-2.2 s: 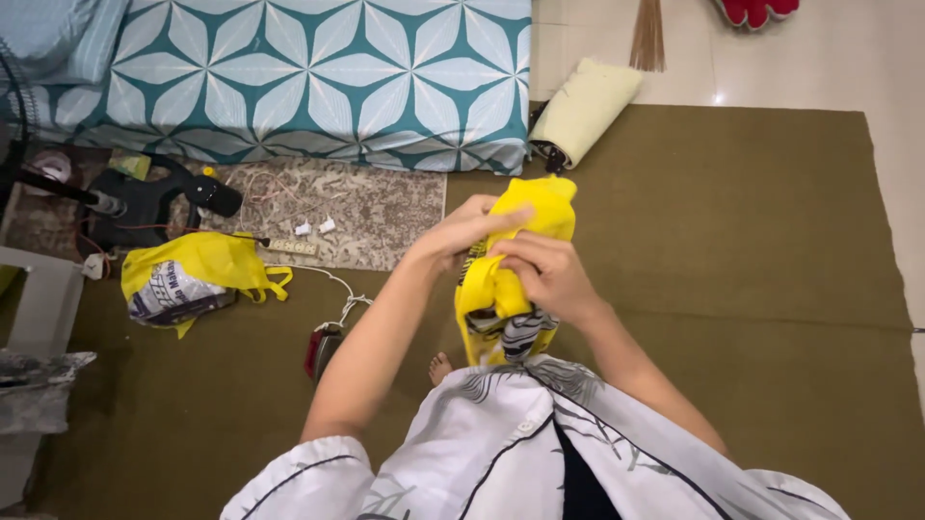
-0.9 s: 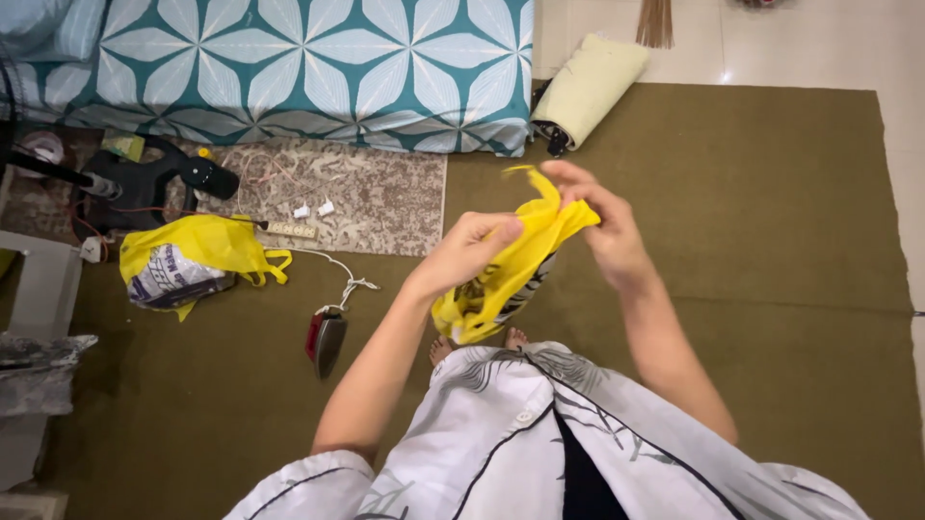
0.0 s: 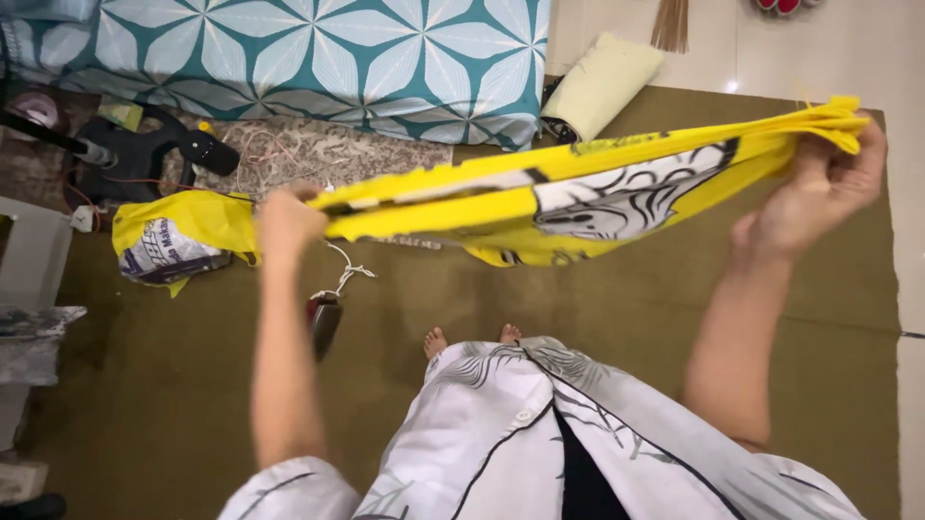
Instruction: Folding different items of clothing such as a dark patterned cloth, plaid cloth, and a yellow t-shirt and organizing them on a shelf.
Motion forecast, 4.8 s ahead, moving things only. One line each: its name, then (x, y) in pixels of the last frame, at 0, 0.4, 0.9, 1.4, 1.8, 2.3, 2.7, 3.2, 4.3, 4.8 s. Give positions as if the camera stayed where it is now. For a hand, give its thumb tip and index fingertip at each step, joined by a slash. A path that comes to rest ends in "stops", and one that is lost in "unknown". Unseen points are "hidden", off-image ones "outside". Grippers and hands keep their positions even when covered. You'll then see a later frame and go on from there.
yellow printed cloth: (571, 195) (515, 163) (422, 135) outside outside (439, 3) (446, 15) (442, 43) (444, 55) (442, 25)
left hand: (323, 205)/(314, 189) (195, 138)/(199, 97) (136, 97)/(116, 88) outside outside (328, 47)/(329, 39) (354, 6)/(351, 8) (389, 37)/(372, 40) (363, 87)/(359, 93) (401, 25)/(384, 30)
right hand: (819, 130)/(848, 113) (792, 116)/(806, 96) (727, 68)/(738, 42) outside outside (559, 42)/(562, 38) (535, 6)/(537, 7) (493, 34)/(513, 38) (508, 43)/(517, 36) (443, 37)/(438, 43)

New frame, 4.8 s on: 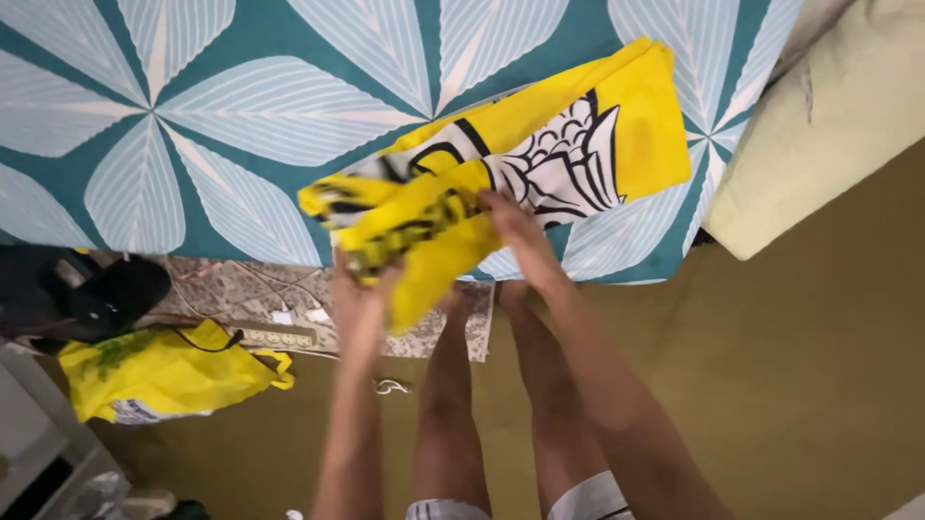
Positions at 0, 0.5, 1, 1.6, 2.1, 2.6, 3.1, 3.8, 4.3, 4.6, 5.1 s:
yellow printed cloth: (499, 176) (616, 129) (786, 306) outside hidden hidden hidden hidden hidden hidden hidden
left hand: (407, 261)/(363, 223) (576, 201)/(576, 160) (604, 333)/(580, 236) outside unknown
right hand: (504, 221)/(488, 194) (616, 168)/(644, 154) (742, 321)/(743, 294) outside unknown

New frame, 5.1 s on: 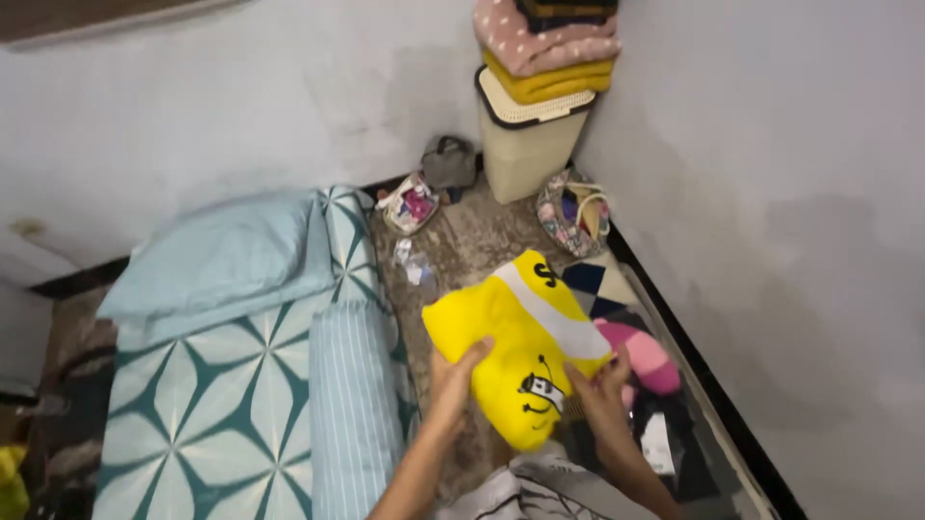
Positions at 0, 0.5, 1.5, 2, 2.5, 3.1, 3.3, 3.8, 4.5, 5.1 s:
yellow printed cloth: (517, 344) (519, 101) outside outside outside outside outside outside hidden hidden
left hand: (487, 337)/(475, 315) (549, 132)/(540, 94) outside (560, 14)/outside outside outside outside (450, 19)/(450, 21) (394, 333)/(384, 341) outside
right hand: (574, 364)/(598, 339) (537, 180)/(557, 157) (588, 9)/outside outside outside outside (606, 4)/outside (524, 2)/outside (345, 212)/(308, 189) outside

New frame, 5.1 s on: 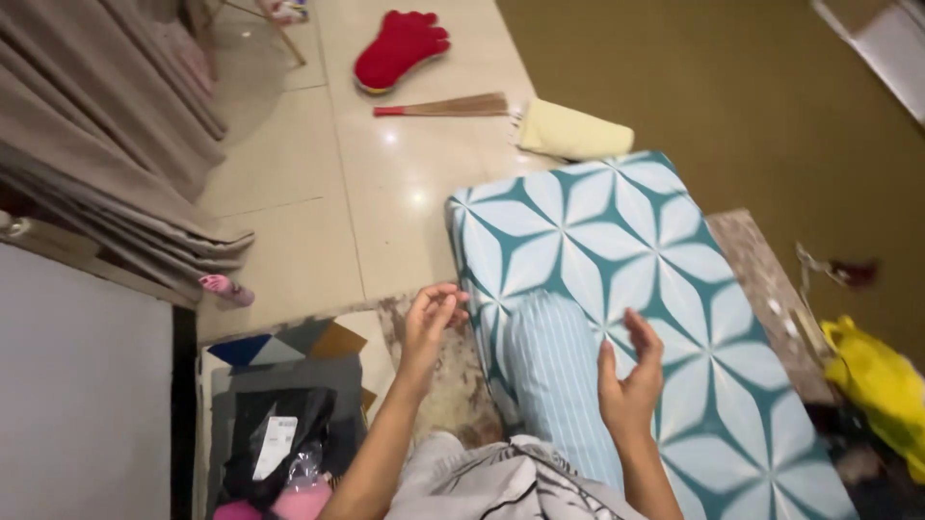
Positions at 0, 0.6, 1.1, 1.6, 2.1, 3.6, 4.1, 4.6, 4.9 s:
stick broom with red handle: (445, 107) (445, 107) (445, 107) (445, 107) (445, 107) (450, 62) (431, 83) (490, 67) (525, 126)
red foot-shaped pillow: (400, 49) (400, 49) (400, 49) (400, 49) (400, 49) (405, 46) (401, 63) (427, 20) (441, 57)
left hand: (449, 299)/(454, 291) (336, 86)/(341, 87) outside outside (385, 43)/(386, 50) (380, 76)/(363, 78) (386, 81)/(380, 86) (414, 16)/(416, 25) (420, 31)/(423, 43)
right hand: (607, 343)/(636, 315) (441, 93)/(449, 75) outside outside (410, 96)/(411, 101) (414, 72)/(419, 73) (404, 90)/(411, 92) (438, 78)/(448, 84) (456, 132)/(466, 142)

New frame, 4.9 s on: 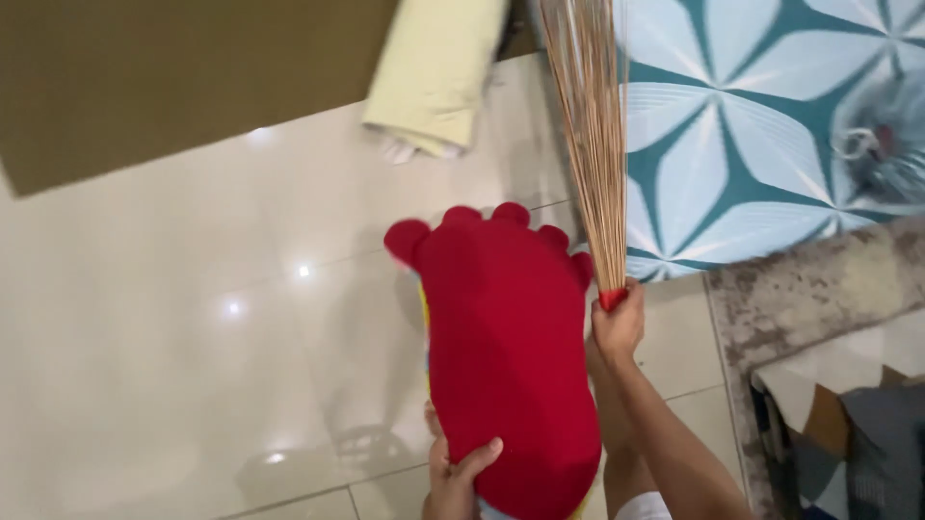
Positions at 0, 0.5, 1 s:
stick broom with red handle: (596, 159) (693, 89) outside
red foot-shaped pillow: (506, 361) (656, 284) outside
left hand: (495, 434)/(485, 409) (722, 357)/(707, 325) outside
right hand: (597, 301)/(625, 281) (680, 233)/(682, 220) outside

